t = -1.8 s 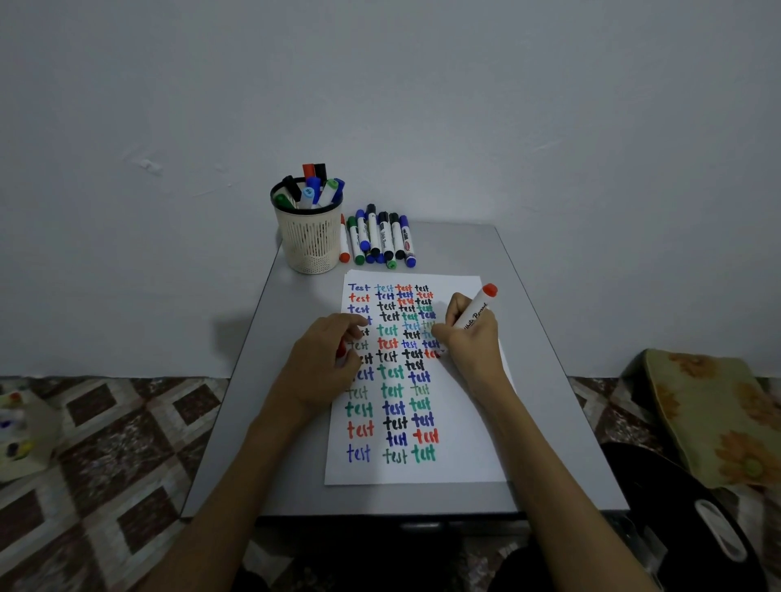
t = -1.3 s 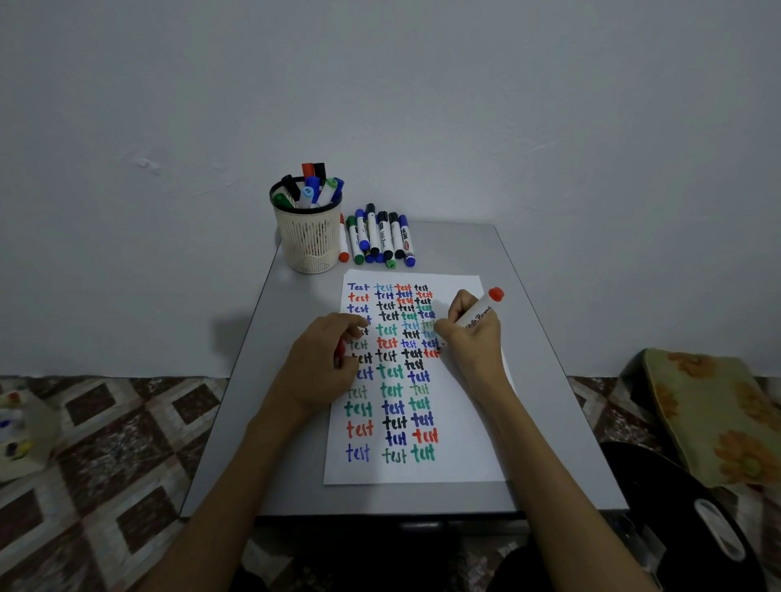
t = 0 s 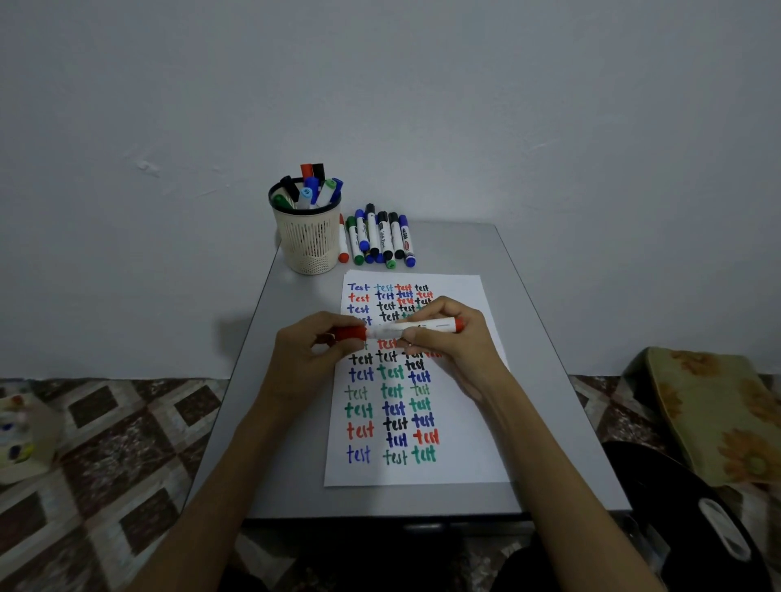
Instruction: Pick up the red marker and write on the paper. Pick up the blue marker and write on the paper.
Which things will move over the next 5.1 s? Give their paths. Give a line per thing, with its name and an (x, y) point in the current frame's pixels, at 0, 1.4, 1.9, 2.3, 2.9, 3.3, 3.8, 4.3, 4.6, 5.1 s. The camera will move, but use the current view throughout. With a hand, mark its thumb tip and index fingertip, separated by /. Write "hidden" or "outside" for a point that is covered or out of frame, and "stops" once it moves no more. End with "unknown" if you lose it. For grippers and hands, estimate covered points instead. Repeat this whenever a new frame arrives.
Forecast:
red whiteboard marker: (412, 327) (382, 196) (310, 185) hidden hidden hidden hidden hidden hidden hidden
red marker cap: (349, 332) (357, 175) hidden hidden hidden hidden hidden hidden hidden hidden
blue whiteboard marker: (408, 242) (408, 242) (408, 242) (408, 242) (429, 263) (405, 331) (420, 339) (484, 325) (474, 322) (474, 320)
blue marker cap: (403, 221) (403, 221) (403, 221) (403, 221) (387, 259) (353, 340) (350, 365) (347, 333) stops
left hand: (362, 341)/(361, 320) (337, 332)/(329, 297) (339, 335)/(344, 327) (340, 334)/(344, 324) (349, 322)/(333, 290) (368, 342)/(372, 330) (380, 351)/(388, 344) (354, 334)/(362, 308) (350, 339)/(360, 313) (351, 341)/(359, 318)
right hand: (405, 337)/(411, 322) (384, 202)/(383, 189) (310, 177)/(309, 170) (404, 234)/(403, 219) (456, 269)/(453, 258) (394, 339)/(399, 324) (385, 351)/(400, 339) (422, 324)/(441, 326) (426, 339)/(440, 337) (429, 341)/(443, 337)

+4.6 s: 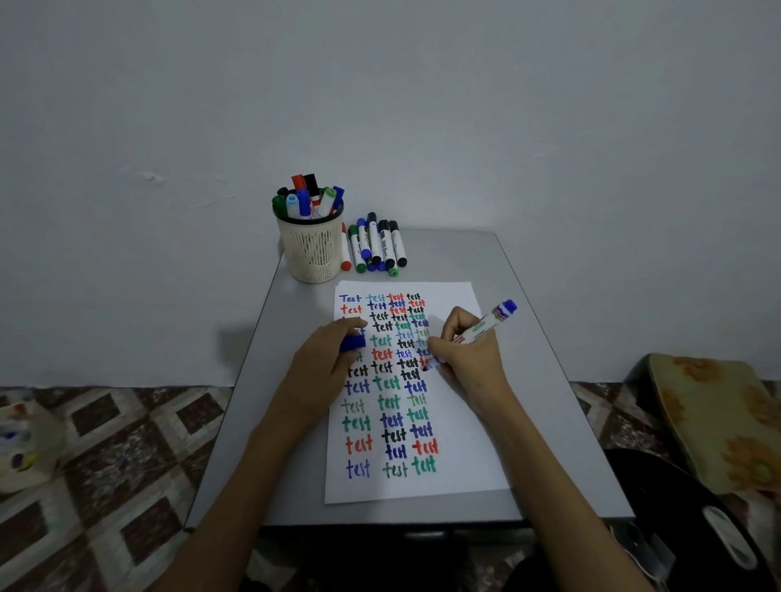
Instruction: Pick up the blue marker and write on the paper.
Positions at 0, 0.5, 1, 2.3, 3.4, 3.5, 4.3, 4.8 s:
blue whiteboard marker: (476, 330) (475, 328) (480, 327) (488, 327) (443, 334) (430, 340) (402, 349) (386, 343)
left hand: (354, 346)/(363, 321) (354, 349)/(362, 326) (355, 349)/(362, 328) (356, 349)/(364, 330) (364, 343)/(366, 325) (366, 347)/(372, 329) (362, 351)/(363, 337) (358, 342)/(355, 316)
right hand: (429, 346)/(442, 345) (431, 348)/(445, 344) (432, 348)/(447, 345) (443, 343)/(459, 341) (427, 335)/(439, 331) (417, 343)/(425, 335) (410, 340)/(402, 342) (390, 353)/(392, 335)

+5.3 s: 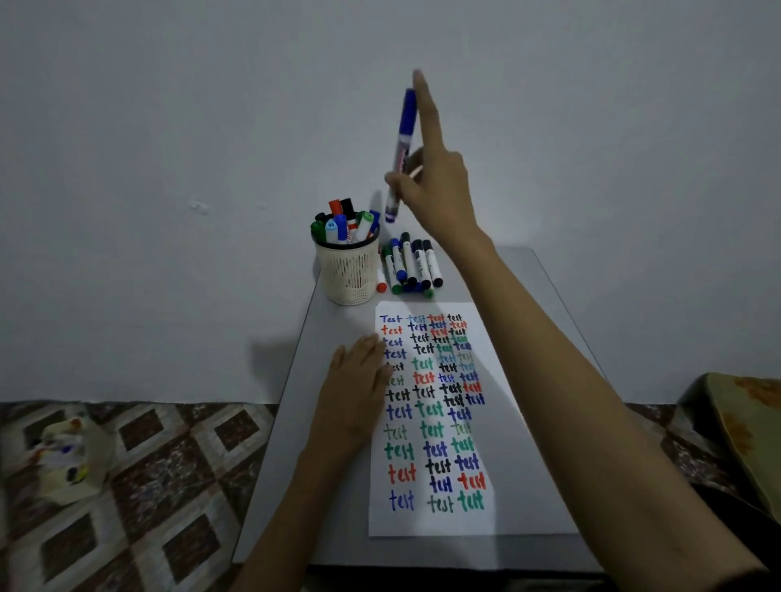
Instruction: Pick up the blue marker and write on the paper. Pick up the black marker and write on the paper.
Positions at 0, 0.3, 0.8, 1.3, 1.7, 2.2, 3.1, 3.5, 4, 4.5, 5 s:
blue whiteboard marker: (400, 156) (354, 184) (348, 217) stops
blue marker cap: (408, 111) (355, 153) (347, 209) stops
black whiteboard marker: (433, 262) (433, 262) (433, 262) (447, 264) (432, 300) (436, 347) (458, 340) (532, 361) (530, 370) stops
black marker cap: (427, 245) (427, 245) (427, 245) (433, 252) (394, 317) (399, 371) (387, 383) (393, 373) stops
left hand: (387, 358)/(381, 328) (387, 356)/(381, 329) (388, 356)/(382, 328) (390, 358)/(384, 326) (409, 355)/(374, 308) (413, 370)/(422, 356) (418, 372)/(420, 350) (395, 379)/(408, 343) (394, 384)/(408, 352) stops
right hand: (393, 173)/(429, 86) (355, 183)/(352, 141) (443, 242)/(429, 225) (464, 275)/(465, 267) (469, 283)/(460, 281) (413, 346)/(413, 353) (436, 332)/(445, 340) (473, 359)/(492, 361) (475, 380)/(500, 385) stops

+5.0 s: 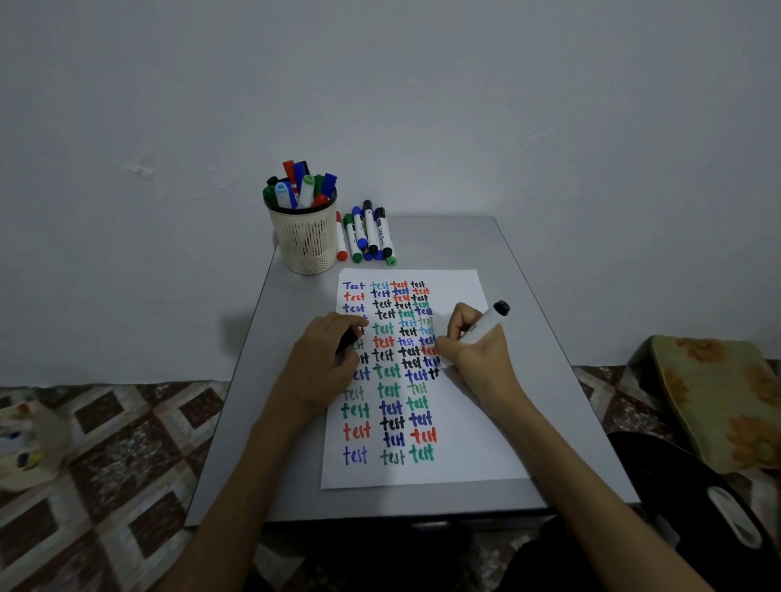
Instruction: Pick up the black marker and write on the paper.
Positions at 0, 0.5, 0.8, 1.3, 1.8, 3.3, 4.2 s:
black whiteboard marker: (480, 327) (481, 327) (482, 326) (482, 327) (441, 326) (377, 259) (302, 185)
black marker cap: (347, 341) (346, 340) (346, 340) (345, 337) (354, 332) (344, 273) (298, 171)
left hand: (351, 349)/(363, 322) (351, 349)/(363, 323) (351, 350)/(363, 323) (354, 346)/(362, 317) (362, 342)/(363, 315) (329, 320)/(328, 294) (335, 328)/(340, 308)
right hand: (433, 346)/(455, 347) (438, 347)/(459, 348) (444, 344)/(460, 343) (443, 344)/(458, 342) (440, 326)/(441, 319) (381, 253)/(376, 245) (356, 167)/(343, 145)

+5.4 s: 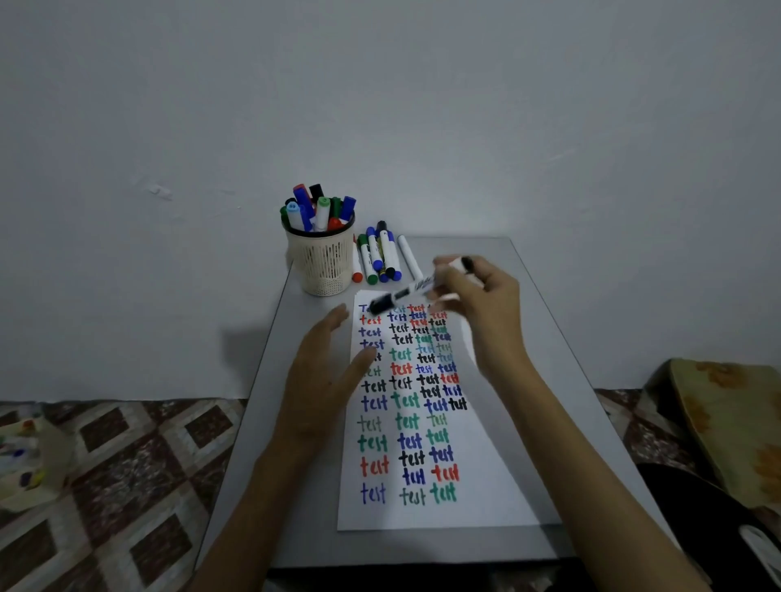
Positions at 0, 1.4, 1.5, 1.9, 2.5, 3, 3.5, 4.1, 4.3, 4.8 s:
black whiteboard marker: (421, 286) (434, 352) (465, 340) (515, 375) (499, 379) (505, 375) (508, 375) (512, 374) (512, 377) (519, 373)
black marker cap: (382, 304) (372, 390) (369, 388) (367, 383) (366, 384) (365, 383) (365, 382) (363, 381) (363, 376) (373, 369)
left hand: (375, 346)/(347, 304) (402, 380)/(406, 363) (401, 377)/(399, 356) (384, 375)/(387, 372) (383, 377)/(387, 374) (383, 376)/(387, 373) (384, 375)/(388, 373) (378, 376)/(389, 369) (368, 370)/(386, 350) (384, 378)/(388, 354)
right hand: (440, 276)/(433, 268) (398, 356)/(403, 363) (426, 338)/(431, 343) (449, 378)/(479, 380) (449, 388)/(473, 393) (455, 391)/(478, 393) (459, 388)/(482, 394) (467, 384)/(484, 390) (466, 381)/(484, 389) (475, 361)/(490, 363)

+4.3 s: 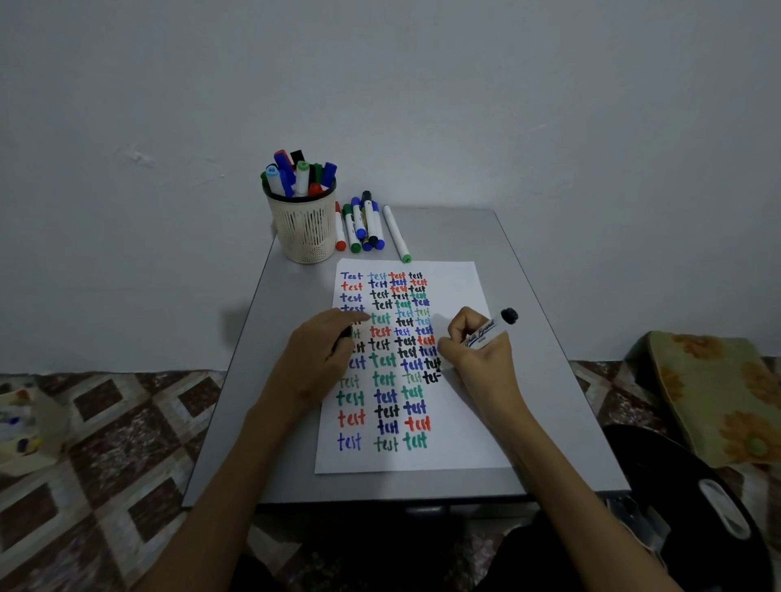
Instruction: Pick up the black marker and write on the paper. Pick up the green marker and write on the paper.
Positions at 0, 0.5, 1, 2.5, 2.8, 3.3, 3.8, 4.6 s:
black whiteboard marker: (483, 336) (488, 330) (434, 334) (346, 128) (310, 147) hidden hidden hidden
black marker cap: (343, 337) (352, 329) (359, 332) (347, 85) (309, 115) hidden hidden hidden
white marker with green ends: (397, 234) (397, 234) (397, 234) (397, 234) (397, 234) (397, 234) (425, 208) (414, 318)
left hand: (347, 330)/(366, 313) (362, 338)/(366, 315) (363, 344)/(365, 323) (342, 324)/(341, 298) (344, 322)/(344, 299) (344, 324)/(344, 303) (351, 317)/(340, 290) (379, 340)/(386, 338)
right hand: (441, 341)/(457, 348) (447, 319)/(462, 321) (423, 338)/(427, 327) (343, 133)/(353, 92) (311, 148)/(307, 99) (399, 232)/(394, 219) (441, 215)/(441, 213) (385, 313)/(395, 326)

